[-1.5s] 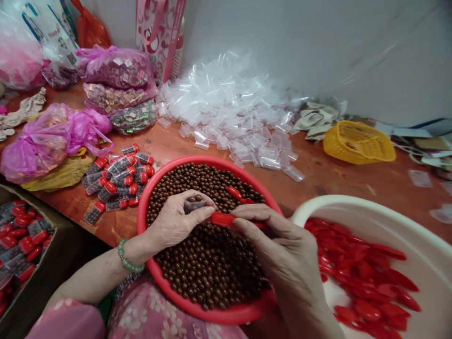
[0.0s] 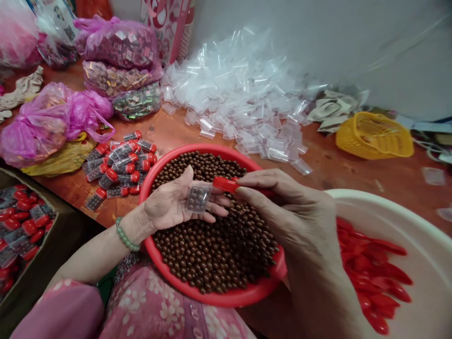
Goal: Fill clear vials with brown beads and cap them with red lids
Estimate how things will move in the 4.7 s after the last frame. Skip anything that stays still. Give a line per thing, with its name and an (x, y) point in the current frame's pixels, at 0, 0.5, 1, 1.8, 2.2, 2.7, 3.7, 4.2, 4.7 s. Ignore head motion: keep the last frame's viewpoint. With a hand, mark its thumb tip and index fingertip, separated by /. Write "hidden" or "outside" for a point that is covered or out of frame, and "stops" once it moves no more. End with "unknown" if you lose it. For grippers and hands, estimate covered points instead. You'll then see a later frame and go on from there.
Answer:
clear vial: (199, 197) (194, 194) (194, 193) (194, 194) (198, 192) (198, 199) (198, 199) (194, 203) (193, 206)
red hinged lid: (226, 185) (221, 203) (213, 195) (210, 164) (200, 177) (201, 188) (201, 188) (198, 188) (194, 194)
left hand: (200, 170)/(228, 193) (224, 204)/(218, 201) (226, 211)/(219, 196) (205, 201)/(230, 192) (213, 210)/(228, 207) (222, 214)/(212, 214) (221, 209)/(212, 214) (200, 168)/(209, 199) (198, 188)/(207, 191)
right hand: (238, 189)/(238, 187) (222, 209)/(229, 196) (215, 202)/(204, 188) (209, 161)/(209, 159) (202, 180)/(196, 176) (204, 190)/(199, 192) (192, 209)/(195, 178) (185, 207)/(193, 175) (183, 208)/(186, 177)

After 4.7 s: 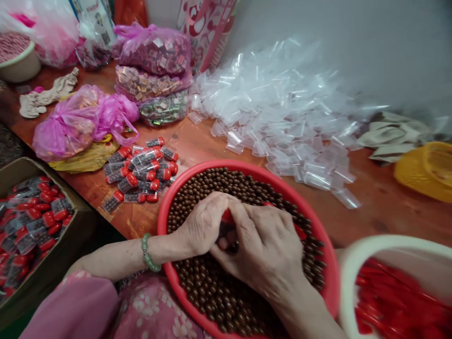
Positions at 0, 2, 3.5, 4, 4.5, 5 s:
clear vial: hidden hidden hidden hidden (228, 206) (241, 221)
clear vial: hidden hidden (266, 230) (262, 225) (259, 221) (246, 225)
left hand: (232, 211)/(243, 217) (214, 176)/(216, 174) (207, 196)/(207, 197) (227, 208)/(221, 213) (221, 216)/(235, 209) (244, 243)/(250, 224)
right hand: (210, 230)/(221, 198) (289, 162)/(290, 158) (266, 239)/(261, 233) (251, 233)/(246, 235) (247, 229)/(249, 219) (244, 232)/(239, 223)

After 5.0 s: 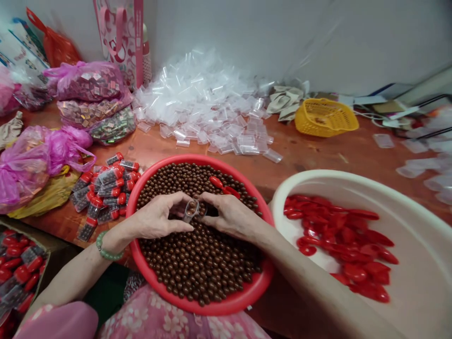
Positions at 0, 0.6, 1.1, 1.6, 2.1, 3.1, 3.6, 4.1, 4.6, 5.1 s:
red hinged lid: (225, 187) (225, 187) (225, 187) (217, 181) (223, 183) (192, 196) (189, 167) (173, 180) (170, 184) (171, 188)
clear vial: (188, 209) (185, 209) (171, 204) (173, 194) stops
left hand: (193, 225)/(195, 208) (192, 223)/(198, 206) (184, 212)/(188, 199) (184, 210)/(185, 187) (183, 219)/(184, 189) (192, 213)/(192, 194) (178, 214)/(189, 186) (185, 212)/(189, 194) (185, 208)/(187, 201) (180, 204)/(184, 200)
right hand: (201, 216)/(196, 210) (206, 211)/(194, 192) (210, 193)/(200, 178) (217, 186)/(215, 183) (221, 176)/(225, 166) (195, 201)/(181, 194) (191, 165)/(188, 154) (175, 180)/(174, 178) (172, 183)/(171, 182) (175, 193)/(173, 190)

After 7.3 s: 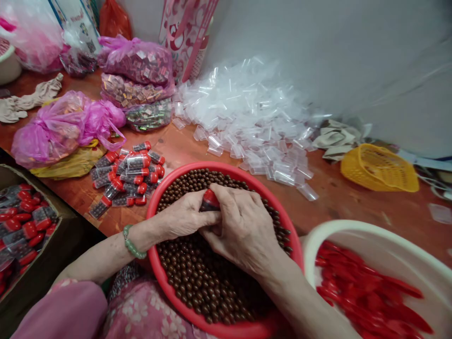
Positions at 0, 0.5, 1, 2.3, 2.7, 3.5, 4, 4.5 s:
clear vial: (208, 208) (207, 221) hidden hidden hidden hidden hidden hidden
clear vial: (239, 221) (239, 221) (239, 221) (241, 222) (240, 225) (235, 228) (245, 246) (246, 254)
left hand: (251, 224)/(244, 218) (208, 191)/(227, 196) (130, 137)/(140, 149) (239, 230)/(236, 224) (240, 237)/(238, 233) (249, 253)/(241, 225) (256, 270)/(254, 237) (268, 276)/(254, 254)
right hand: (206, 216)/(209, 186) (192, 218)/(194, 185) (253, 218)/(245, 205) (246, 236)/(240, 207) (246, 240)/(239, 226) unknown

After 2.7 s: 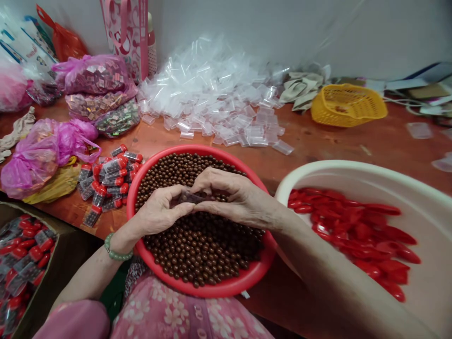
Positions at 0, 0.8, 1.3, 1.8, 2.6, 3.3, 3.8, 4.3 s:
clear vial: (191, 197) (185, 197) (191, 208) (194, 214) (189, 214) (198, 218) (199, 219) (198, 222)
red hinged lid: hidden hidden hidden hidden (219, 232) (212, 226) (200, 211) (199, 214)
left hand: (197, 207)/(199, 205) (196, 217)/(194, 197) (206, 230)/(204, 204) (217, 232)/(209, 218) (210, 231)/(203, 217) (209, 235)/(208, 210) (214, 238)/(218, 223) (209, 238)/(206, 232)

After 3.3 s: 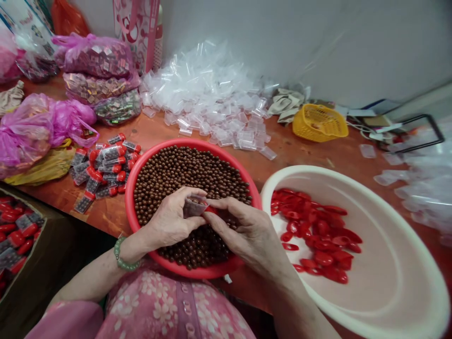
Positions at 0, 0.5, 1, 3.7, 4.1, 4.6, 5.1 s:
red hinged lid: (210, 211) (203, 194) (199, 199) hidden hidden hidden hidden
left hand: (207, 219)/(207, 197) (212, 221)/(217, 208) (207, 222)/(205, 217) unknown
right hand: (208, 214)/(204, 206) (206, 199)/(204, 189) (203, 206)/(198, 200) (245, 153)/(242, 153) (228, 142)/(230, 138) (214, 149)/(215, 146) (227, 127)/(228, 124)

